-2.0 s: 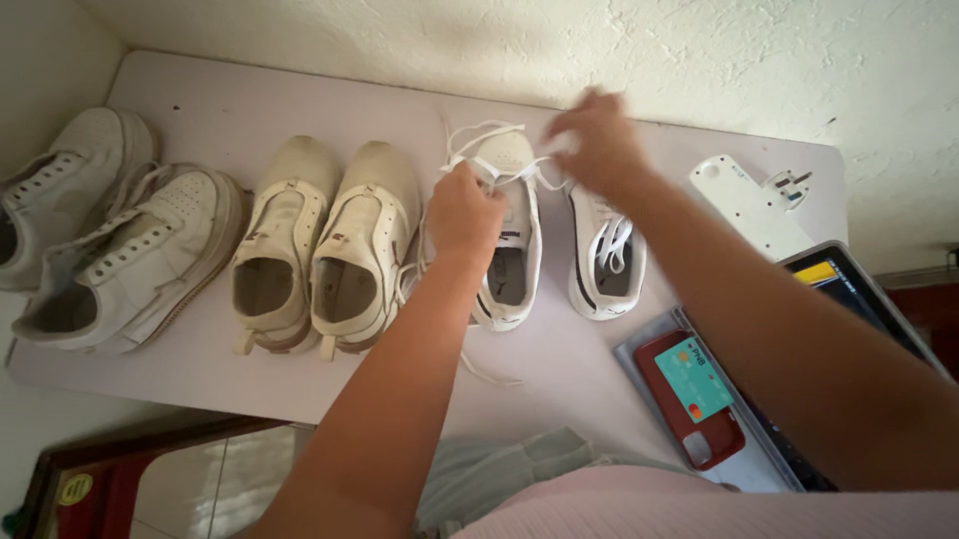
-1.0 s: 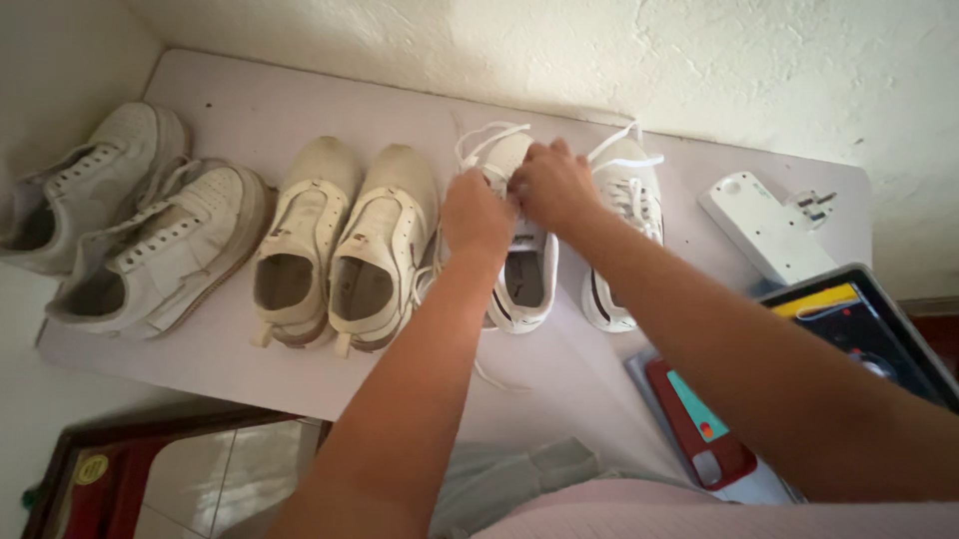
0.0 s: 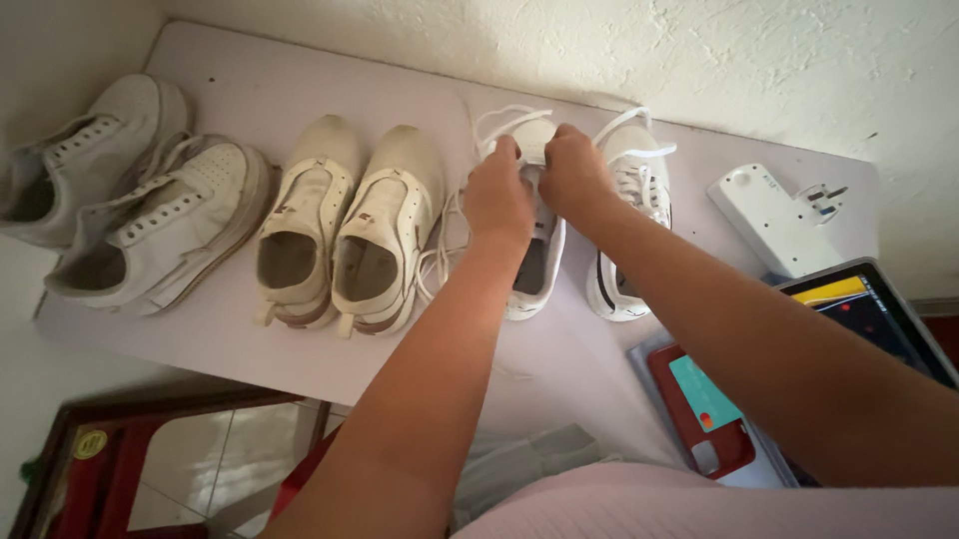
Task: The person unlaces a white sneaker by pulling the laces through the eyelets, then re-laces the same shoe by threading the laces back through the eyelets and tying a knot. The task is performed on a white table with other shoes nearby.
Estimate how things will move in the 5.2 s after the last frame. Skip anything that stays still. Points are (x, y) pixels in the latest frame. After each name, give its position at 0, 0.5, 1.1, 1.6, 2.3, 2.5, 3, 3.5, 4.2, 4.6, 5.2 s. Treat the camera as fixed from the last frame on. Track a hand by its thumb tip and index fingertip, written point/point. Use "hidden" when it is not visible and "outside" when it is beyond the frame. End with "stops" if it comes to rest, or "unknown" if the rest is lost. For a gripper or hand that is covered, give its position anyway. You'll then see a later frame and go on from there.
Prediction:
white flat shoelace: (529, 147) (520, 152) (522, 138) (547, 115) (522, 142) (514, 134) (538, 134) (522, 151) (543, 155) (581, 163) (540, 110)
left hand: (515, 177)/(514, 160) (521, 185)/(503, 171) (518, 188)/(521, 144) (547, 134)/(546, 125) (518, 185)/(516, 155) (515, 185)/(518, 150) (518, 191)/(503, 156) (526, 191)/(518, 173) (524, 166)/(518, 166) (523, 163)/(523, 165) (531, 189)/(516, 193)
right hand: (541, 172)/(547, 169) (536, 167)/(538, 149) (541, 151)/(540, 145) (531, 154)/(536, 141) (550, 132)/(559, 126) (531, 142)/(518, 127) (557, 125)/(560, 118) (531, 158)/(528, 136) (546, 130)/(546, 133) (607, 173)/(618, 177) (544, 16)/(547, 30)

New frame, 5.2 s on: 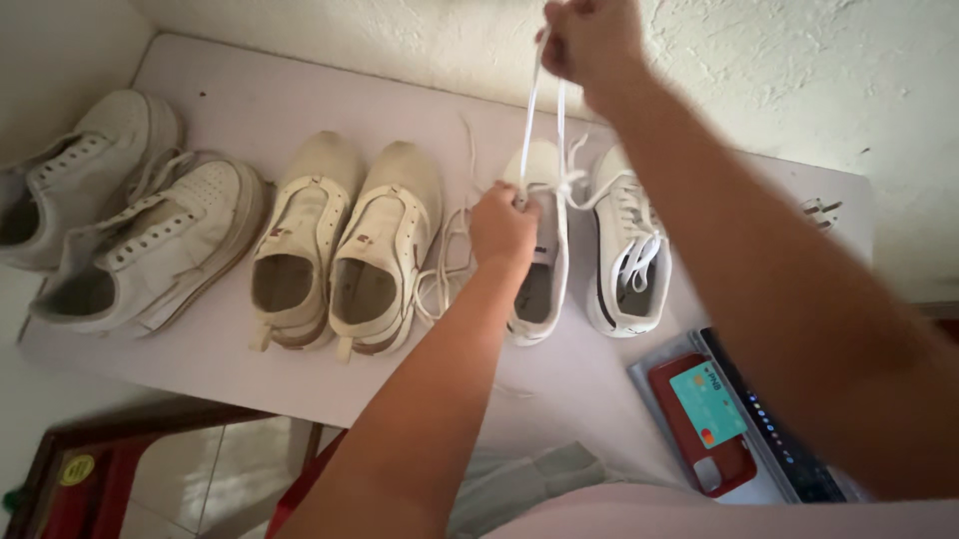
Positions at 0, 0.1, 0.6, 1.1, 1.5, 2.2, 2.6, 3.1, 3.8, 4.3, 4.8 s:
white flat shoelace: (545, 120) (552, 123) (547, 121) (532, 124) (526, 122) (525, 128) (522, 135) (516, 133) (526, 146) (518, 148) (511, 148)
left hand: (536, 199)/(520, 203) (536, 189)/(519, 184) (532, 129)/(523, 114) (529, 169)/(524, 164) (524, 128)/(520, 138) (531, 166)/(522, 164) (525, 166)/(516, 168) (531, 184)/(530, 173) (539, 182)/(526, 177) (532, 175)/(521, 180) (503, 147)/(506, 158)
right hand: (552, 26)/(555, 40) (573, 16)/(568, 24) (531, 164)/(531, 162) (554, 83)/(564, 89) (532, 162)/(534, 160) (548, 103)/(543, 102) (535, 177)/(532, 171) (544, 167)/(543, 167) (552, 155)/(550, 155) (548, 202)/(552, 193) (586, 165)/(572, 163)

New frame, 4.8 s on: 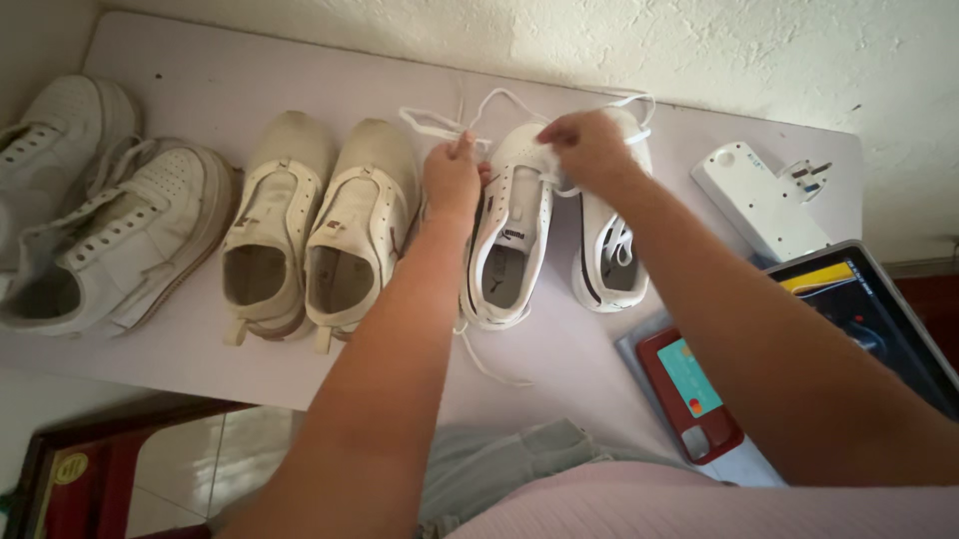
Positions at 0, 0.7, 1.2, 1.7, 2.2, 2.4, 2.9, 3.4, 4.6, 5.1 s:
white sneaker with black stripe: (509, 228) (525, 242) (509, 240) (506, 230) (526, 237) (519, 235) (525, 238) (524, 241) (528, 237) (524, 232)
white flat shoelace: (479, 135) (511, 143) (534, 145) (478, 116) (498, 119) (506, 117) (465, 126) (470, 126) (464, 132) (462, 134)
left hand: (470, 135)/(476, 146) (547, 189)/(541, 185) (522, 152)/(518, 133) (440, 79)/(427, 56) (523, 174)/(523, 173) (528, 181)/(527, 177) (398, 119)/(398, 120) (529, 186)/(530, 186) (528, 177)/(529, 178) (425, 149)/(420, 137)
right hand: (555, 148)/(542, 146) (559, 180)/(558, 170) (578, 177)/(572, 165) (549, 177)/(558, 181) (536, 192)/(557, 178) (532, 193)/(560, 179) (552, 200)/(561, 196) (538, 195)/(554, 197) (549, 194)/(566, 192) (555, 190)/(564, 183)

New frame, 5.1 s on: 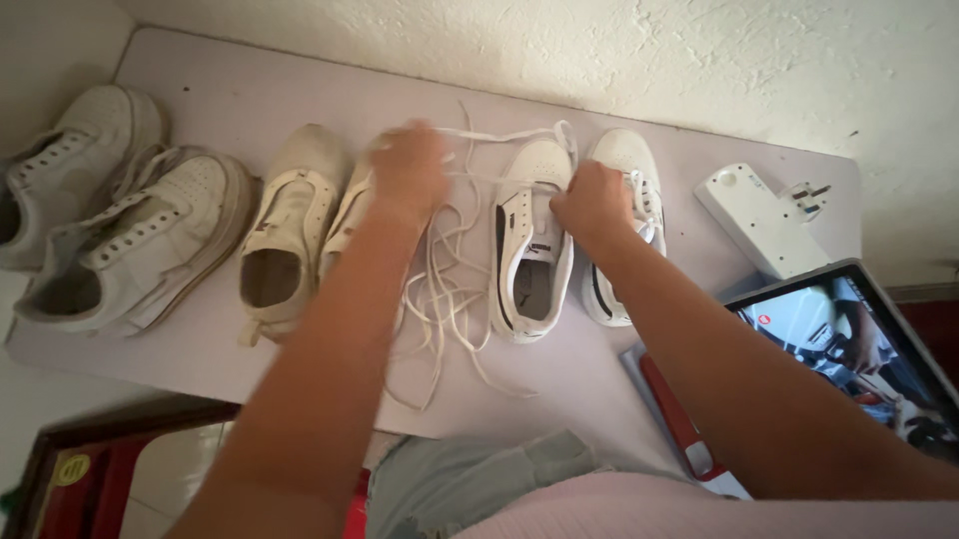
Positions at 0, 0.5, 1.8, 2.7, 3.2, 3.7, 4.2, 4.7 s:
white flat shoelace: (472, 142) (467, 144) (466, 145) (467, 135) (479, 133) (512, 110) (598, 70) (636, 206)
left hand: (436, 157)/(431, 145) (548, 186)/(548, 185) (519, 198)/(525, 182) (525, 186)/(530, 185) (474, 104)/(475, 105) (486, 91)/(491, 91) outside (640, 205)/(645, 191)
right hand: (563, 199)/(572, 192) (556, 200)/(575, 200) (545, 195)/(549, 193) (550, 188)/(555, 191) (558, 194)/(564, 194) (528, 154)/(566, 101) (586, 100)/(579, 136) (636, 215)/(627, 173)

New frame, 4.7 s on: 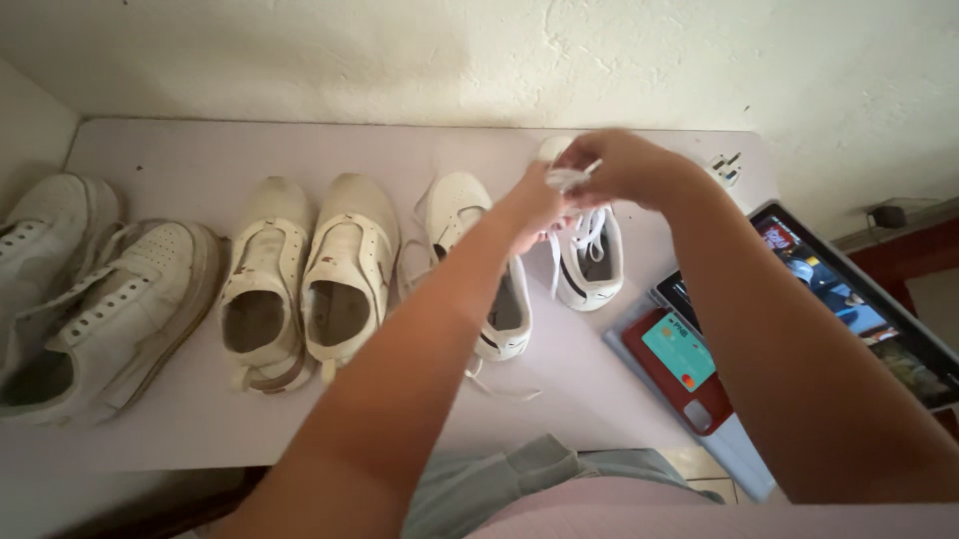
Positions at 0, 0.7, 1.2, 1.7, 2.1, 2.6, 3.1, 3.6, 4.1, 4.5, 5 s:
white sneaker with black stripe: (581, 228) (581, 228) (581, 228) (581, 228) (581, 212) (581, 208) (576, 196) (559, 198) stops
white flat shoelace: (589, 229) (595, 211) (588, 203) (593, 201) (595, 201) (610, 179) (600, 125) (579, 110) (535, 174) (561, 184) (566, 189)
left hand: (574, 190)/(577, 179) (593, 222)/(591, 205) (584, 214)/(582, 207) (589, 209)/(590, 200) (590, 204)/(590, 198) (586, 205)/(588, 194) (612, 128)/(597, 88) (589, 72)/(574, 18) unknown
right hand: (571, 195)/(557, 163) (589, 218)/(593, 203) (595, 212)/(596, 201) (602, 213)/(601, 208) (611, 203)/(605, 202) outside (619, 204)/(610, 159) (590, 186)/(595, 190) (619, 178)/(618, 175) (670, 90)/(673, 65) (573, 203)/(578, 183)

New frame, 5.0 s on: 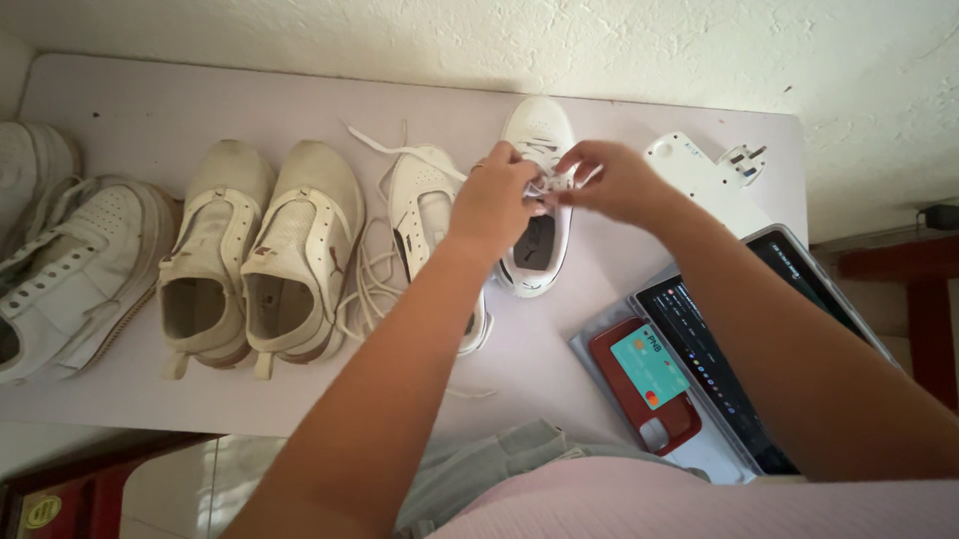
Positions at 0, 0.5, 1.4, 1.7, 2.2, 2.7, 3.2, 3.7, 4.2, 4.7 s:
white flat shoelace: (545, 183) (540, 174) (518, 166) (536, 164) (537, 164) (498, 165) (531, 167) (505, 168) (508, 156) (503, 158)
left hand: (540, 209)/(539, 185) (512, 164)/(504, 160) (478, 140)/(482, 142) (513, 170)/(525, 148) (531, 175)/(531, 175) (423, 116)/(424, 109) (535, 181)/(530, 181) (475, 147)/(473, 148) (532, 187)/(531, 186) (526, 195)/(531, 176)
right hand: (552, 199)/(563, 174) (569, 202)/(583, 188) (550, 189)/(574, 187) (549, 197)/(572, 194) (545, 192)/(563, 192) (553, 197)/(570, 195) (552, 199)/(561, 189) (549, 197)/(558, 198) stops

